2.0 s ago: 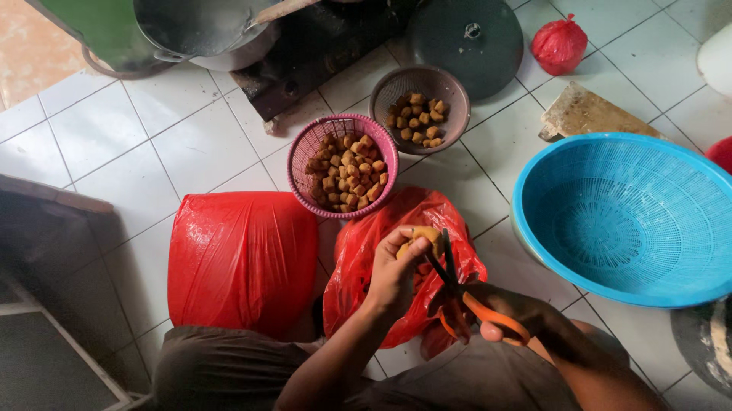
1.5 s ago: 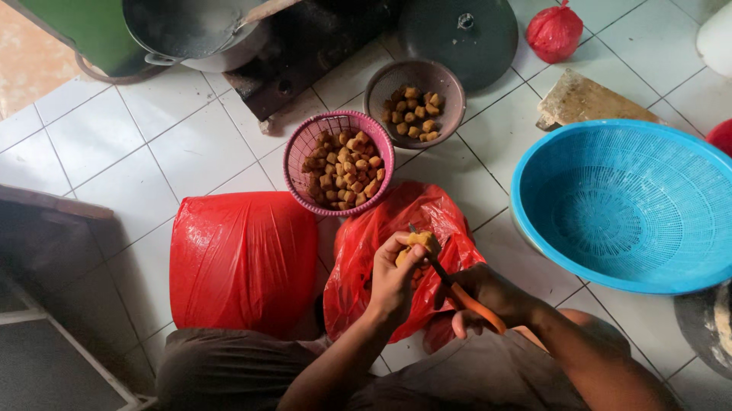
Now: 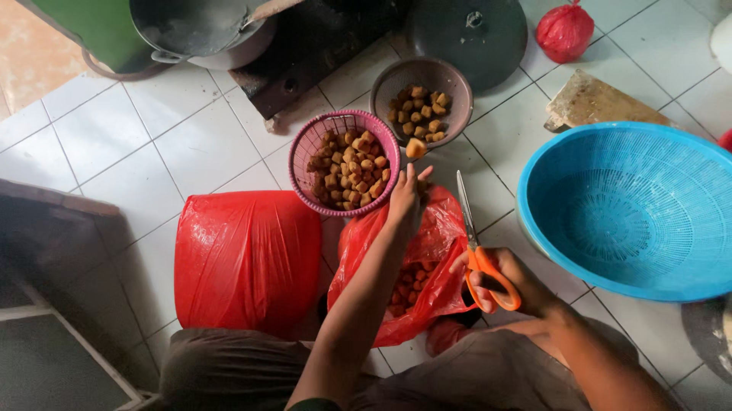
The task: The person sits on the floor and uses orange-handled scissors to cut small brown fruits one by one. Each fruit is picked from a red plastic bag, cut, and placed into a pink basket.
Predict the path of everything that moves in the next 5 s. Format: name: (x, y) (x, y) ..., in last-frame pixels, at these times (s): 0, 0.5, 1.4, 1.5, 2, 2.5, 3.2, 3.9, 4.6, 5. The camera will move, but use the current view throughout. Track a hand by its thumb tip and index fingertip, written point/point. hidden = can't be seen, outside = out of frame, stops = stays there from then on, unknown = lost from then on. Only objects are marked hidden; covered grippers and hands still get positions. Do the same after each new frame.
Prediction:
orange-handled scissors: (475, 250) (498, 235) (478, 245) (483, 246) (485, 259) (476, 260) (470, 265) (491, 250) (460, 294) (474, 260)
small brown fruit: hidden (453, 239) (373, 189) hidden hidden hidden hidden hidden hidden hidden
small brown fruit: hidden hidden hidden hidden hidden hidden (396, 271) (458, 249) (408, 226) (385, 192)
small brown fruit: hidden hidden hidden hidden hidden hidden hidden (433, 251) (385, 228) (366, 204)
left hand: (409, 165)/(419, 170) (454, 242)/(441, 201) (382, 190)/(339, 168) (369, 191)/(329, 176) (413, 324)/(417, 288) (405, 330)/(408, 296) (408, 270)/(406, 272) (447, 258)/(452, 248) (404, 239)/(406, 224) (378, 204)/(381, 196)
right hand: (470, 268)/(456, 271) (475, 253)/(471, 252) (474, 261)/(463, 264) (478, 271)/(466, 269) (476, 288)/(467, 279) (468, 290)/(460, 280) (462, 280)/(456, 282) (463, 265)/(466, 254) (496, 324)/(446, 329) (472, 276)/(462, 283)

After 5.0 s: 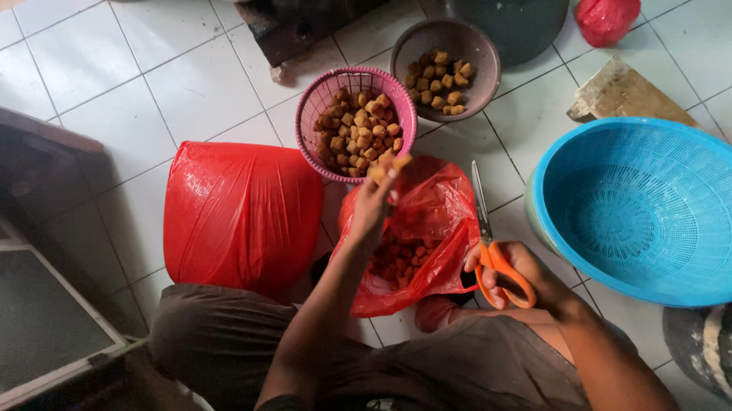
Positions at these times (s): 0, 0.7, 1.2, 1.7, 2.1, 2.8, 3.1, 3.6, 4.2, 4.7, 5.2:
orange-handled scissors: (487, 245) (469, 276) (476, 259) (494, 240) (489, 251) (474, 266) (493, 263) (479, 266) (474, 264) (475, 258) (476, 278)
small brown fruit: (379, 172) (421, 189) (413, 174) hidden hidden hidden hidden hidden hidden hidden hidden
small brown fruit: hidden hidden hidden (464, 245) (441, 198) (434, 205) (356, 131) hidden hidden hidden hidden
left hand: (391, 174)/(394, 166) (409, 193)/(428, 185) (409, 179)/(417, 175) (458, 231)/(469, 213) (435, 203)/(444, 197) (424, 198)/(427, 196) (380, 173)/(355, 154) (379, 260)/(374, 245) (381, 272)/(390, 257) (405, 263)/(407, 247) (423, 198)/(432, 174)
right hand: (484, 261)/(471, 267) (500, 310)/(445, 296) (474, 283)/(467, 279) (473, 258)/(472, 253) (489, 284)/(467, 270) (478, 304)/(466, 288) (488, 299)/(476, 283) (477, 302)/(466, 287) (473, 294)/(463, 281) (472, 290)/(463, 278) (519, 318)/(451, 300)

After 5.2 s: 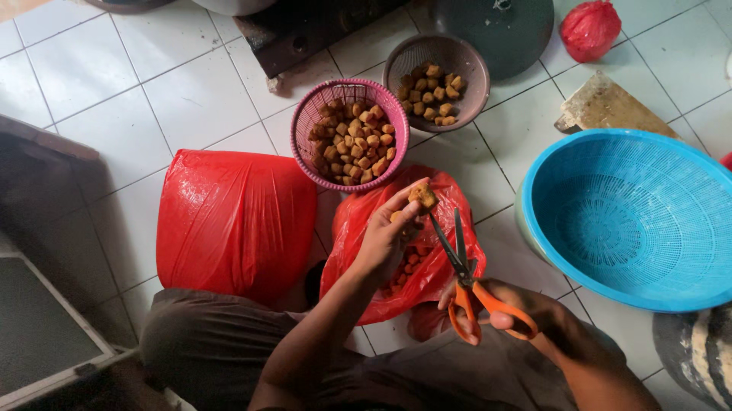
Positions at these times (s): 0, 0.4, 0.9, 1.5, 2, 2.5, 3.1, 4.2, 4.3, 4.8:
orange-handled scissors: (467, 282) (471, 263) (460, 273) (484, 260) (487, 267) (483, 264) (478, 267) (480, 260) (482, 251) (499, 241)
small brown fruit: (423, 196) (434, 226) hidden hidden hidden hidden hidden hidden hidden hidden
small brown fruit: (396, 217) (407, 235) (408, 191) (394, 186) hidden hidden hidden hidden hidden hidden
small brown fruit: hidden hidden hidden hidden hidden hidden (405, 274) (424, 208) (382, 155) hidden
small brown fruit: hidden hidden hidden hidden hidden hidden hidden (405, 221) (413, 222) (458, 232)
left hand: (415, 205)/(424, 181) (428, 234)/(434, 220) (398, 190)/(411, 174) (396, 188)/(399, 183) (399, 289)/(394, 274) (402, 295)/(398, 280) (409, 273)/(406, 280) (423, 209)/(428, 201) (411, 192)/(413, 178) (459, 232)/(465, 232)
right hand: (507, 320)/(443, 305) (469, 288)/(458, 284) (487, 307)/(442, 294) (480, 281)/(470, 282) (479, 303)/(470, 284) (475, 297)/(466, 284) (477, 281)/(464, 283) (476, 294)/(465, 285) (469, 284)/(465, 274) (476, 268)/(472, 259)

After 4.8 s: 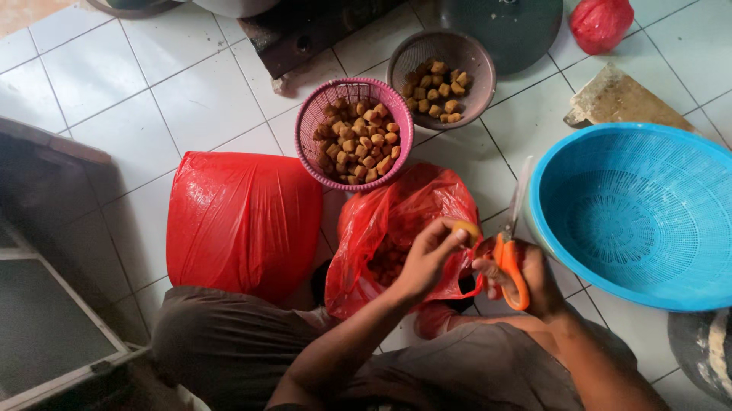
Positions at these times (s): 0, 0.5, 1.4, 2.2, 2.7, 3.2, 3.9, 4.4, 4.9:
orange-handled scissors: (507, 240) (472, 281) hidden hidden (503, 257) (453, 292) (464, 277) (491, 277) (485, 279)
small brown fruit: (464, 231) (434, 206) hidden hidden hidden hidden hidden hidden hidden
small brown fruit: hidden hidden hidden hidden hidden (427, 192) (439, 225) hidden hidden
left hand: (465, 231)/(472, 231) (428, 211)/(436, 207) (419, 274)/(410, 262) (417, 294)/(414, 274) (411, 263)/(410, 257) (408, 190)/(432, 184) (430, 225)/(439, 224) (414, 258)/(412, 249) (403, 295)/(403, 277)
right hand: (483, 267)/(479, 258) (512, 318)/(455, 303) outside outside/(611, 404) (493, 292)/(471, 268) (453, 335)/(420, 300) (468, 276)/(452, 290) (474, 311)/(465, 293) (469, 306)/(462, 292)

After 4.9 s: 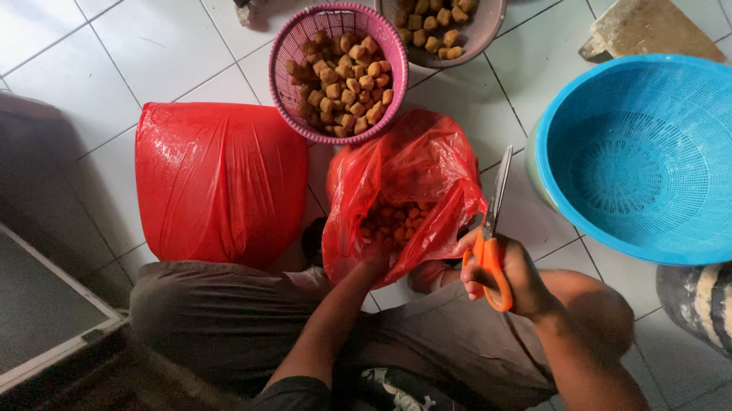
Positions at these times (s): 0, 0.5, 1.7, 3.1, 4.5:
orange-handled scissors: (487, 236) (476, 243) (464, 242) (449, 245) (527, 207)
small brown fruit with pale inside: hidden (419, 177) (451, 195) (378, 179) (468, 216)
left hand: (398, 248)/(398, 229) (412, 170)/(429, 169) (458, 210)/(455, 182) (377, 169)/(387, 178) (446, 214)/(452, 208)
right hand: (470, 265)/(461, 250) (467, 274)/(449, 260) (449, 270)/(447, 251) (446, 257)/(431, 257) (497, 218)/(490, 214)

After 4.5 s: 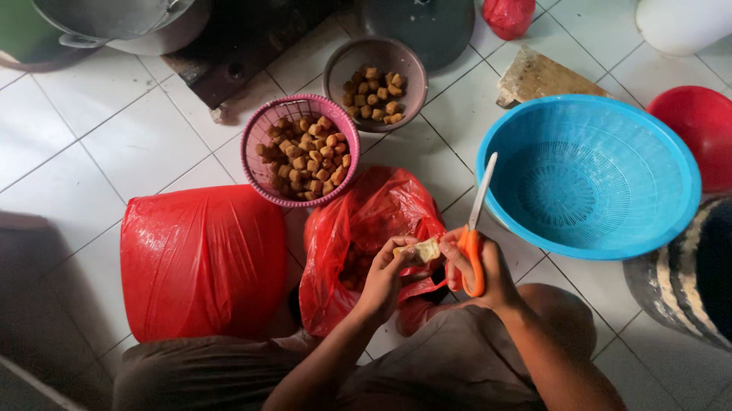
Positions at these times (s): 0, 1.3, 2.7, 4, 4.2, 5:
orange-handled scissors: (470, 232) (461, 239) (449, 252) (454, 256) (448, 263) (433, 285)
small brown fruit with pale inside: (426, 250) (426, 248) (306, 182) hidden hidden hidden
small brown fruit: hidden hidden hidden hidden (387, 266) (414, 248)
left hand: (407, 252)/(412, 246) (413, 253)/(416, 253) (293, 181)/(300, 178) (394, 291)/(392, 300) (395, 268)/(387, 264) (411, 257)/(419, 252)
right hand: (447, 246)/(443, 244) (443, 255)/(437, 251) (429, 268)/(428, 266) (434, 275)/(433, 271) (432, 288)/(430, 280) (454, 326)/(413, 309)

